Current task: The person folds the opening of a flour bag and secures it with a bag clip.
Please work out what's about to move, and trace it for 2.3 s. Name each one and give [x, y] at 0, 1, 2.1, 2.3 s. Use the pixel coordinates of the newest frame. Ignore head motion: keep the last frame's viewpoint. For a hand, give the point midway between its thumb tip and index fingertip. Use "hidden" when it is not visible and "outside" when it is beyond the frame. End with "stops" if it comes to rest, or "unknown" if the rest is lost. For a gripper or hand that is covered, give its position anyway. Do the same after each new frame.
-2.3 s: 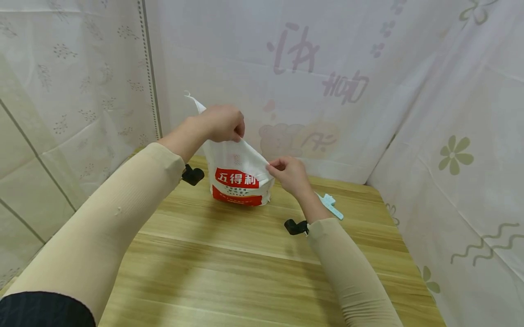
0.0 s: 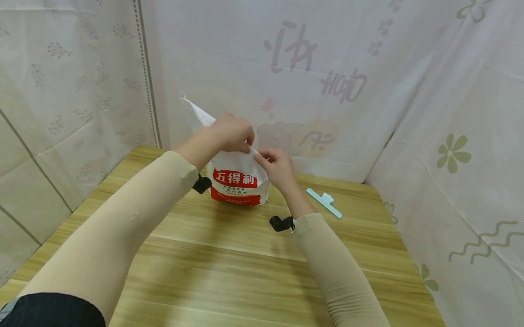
left hand: [257, 150] [253, 146] [242, 137] [243, 137]
right hand: [264, 155] [270, 163] [276, 169] [276, 170]

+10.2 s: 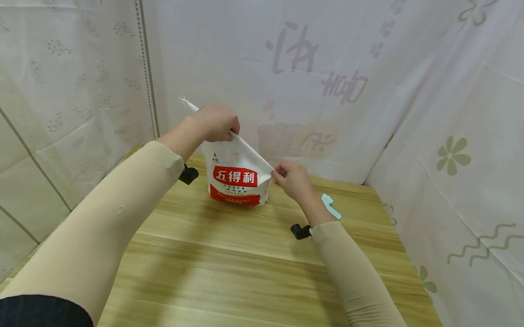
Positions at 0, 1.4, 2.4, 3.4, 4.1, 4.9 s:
light blue bag clip: [328, 204] [328, 204] [324, 205] [318, 200] [321, 184] [328, 178]
right hand: [282, 175] [326, 178] [338, 199] [333, 194] [337, 182] [345, 177]

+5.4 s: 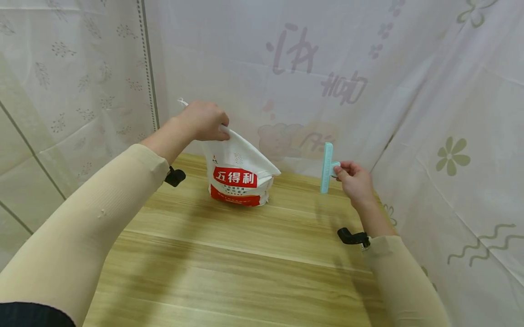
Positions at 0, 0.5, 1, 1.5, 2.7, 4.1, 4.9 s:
light blue bag clip: [328, 168] [320, 152] [298, 141] [277, 137] [255, 148] [252, 150] [257, 153]
right hand: [346, 165] [337, 151] [314, 138] [294, 134] [270, 145] [264, 150] [284, 174]

